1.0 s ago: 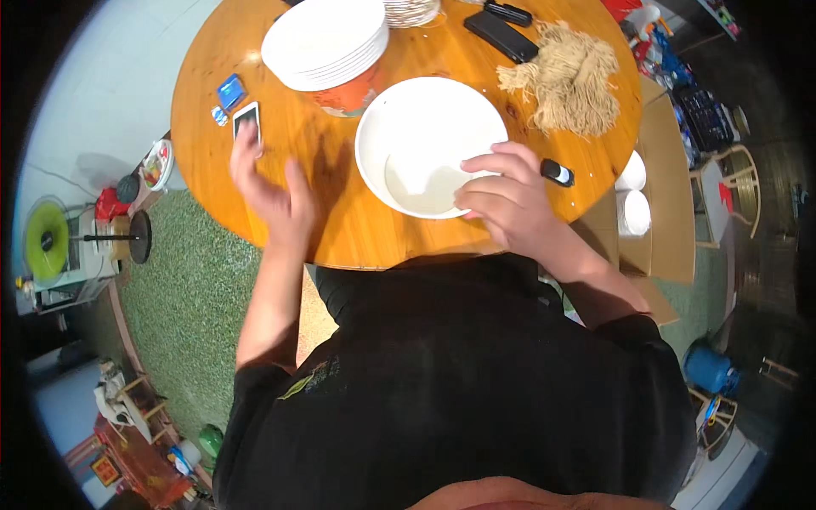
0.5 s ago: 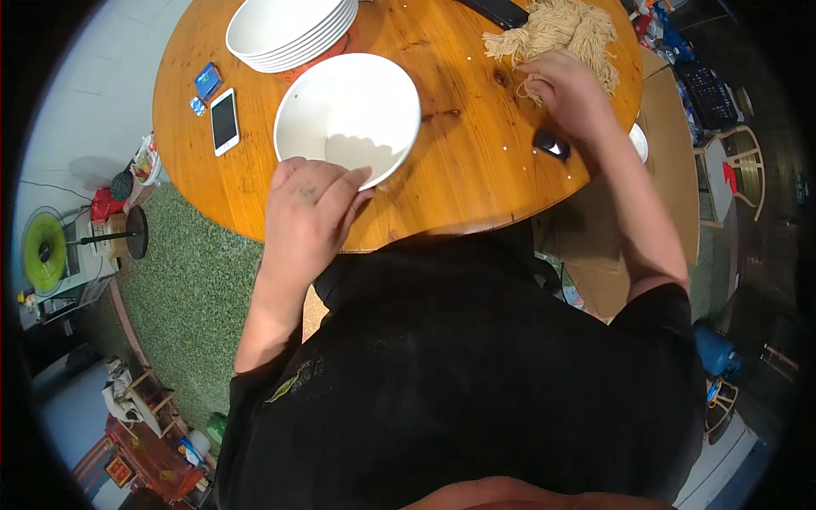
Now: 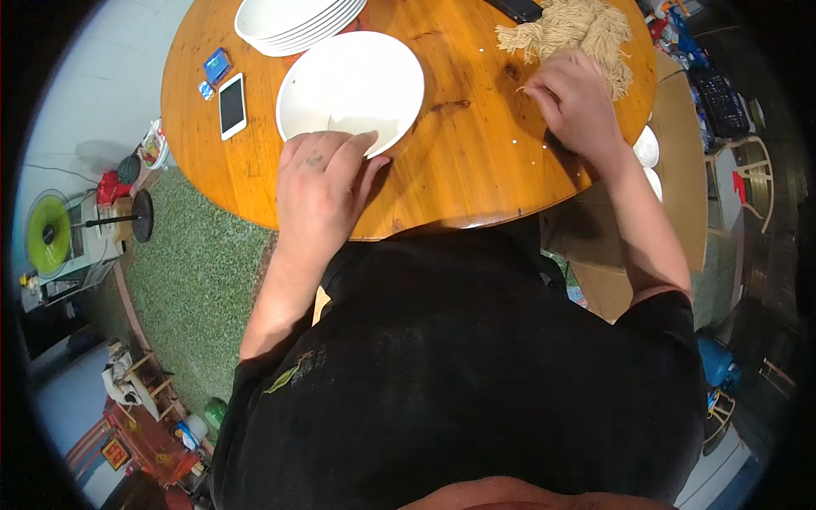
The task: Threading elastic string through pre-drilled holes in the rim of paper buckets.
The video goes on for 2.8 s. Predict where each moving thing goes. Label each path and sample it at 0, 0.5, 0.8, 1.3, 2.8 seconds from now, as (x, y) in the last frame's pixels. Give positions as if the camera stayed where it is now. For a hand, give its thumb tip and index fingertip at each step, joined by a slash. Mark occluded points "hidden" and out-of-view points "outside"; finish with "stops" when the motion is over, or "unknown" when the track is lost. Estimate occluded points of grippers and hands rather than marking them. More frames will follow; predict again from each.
white paper bucket: (351, 97) (357, 101) (357, 101) (357, 101) (403, 86)
strand of beige elastic string: (528, 88) (491, 142) (496, 205) (502, 190) (523, 182)
left hand: (382, 163)/(371, 139) (422, 226)/(408, 189) (411, 211)/(406, 209) (419, 188)/(407, 182) (430, 143)/(442, 134)
right hand: (536, 90)/(538, 89) (436, 203)/(436, 198) (425, 219)/(426, 206) (456, 176)/(463, 172) (450, 154)/(453, 142)

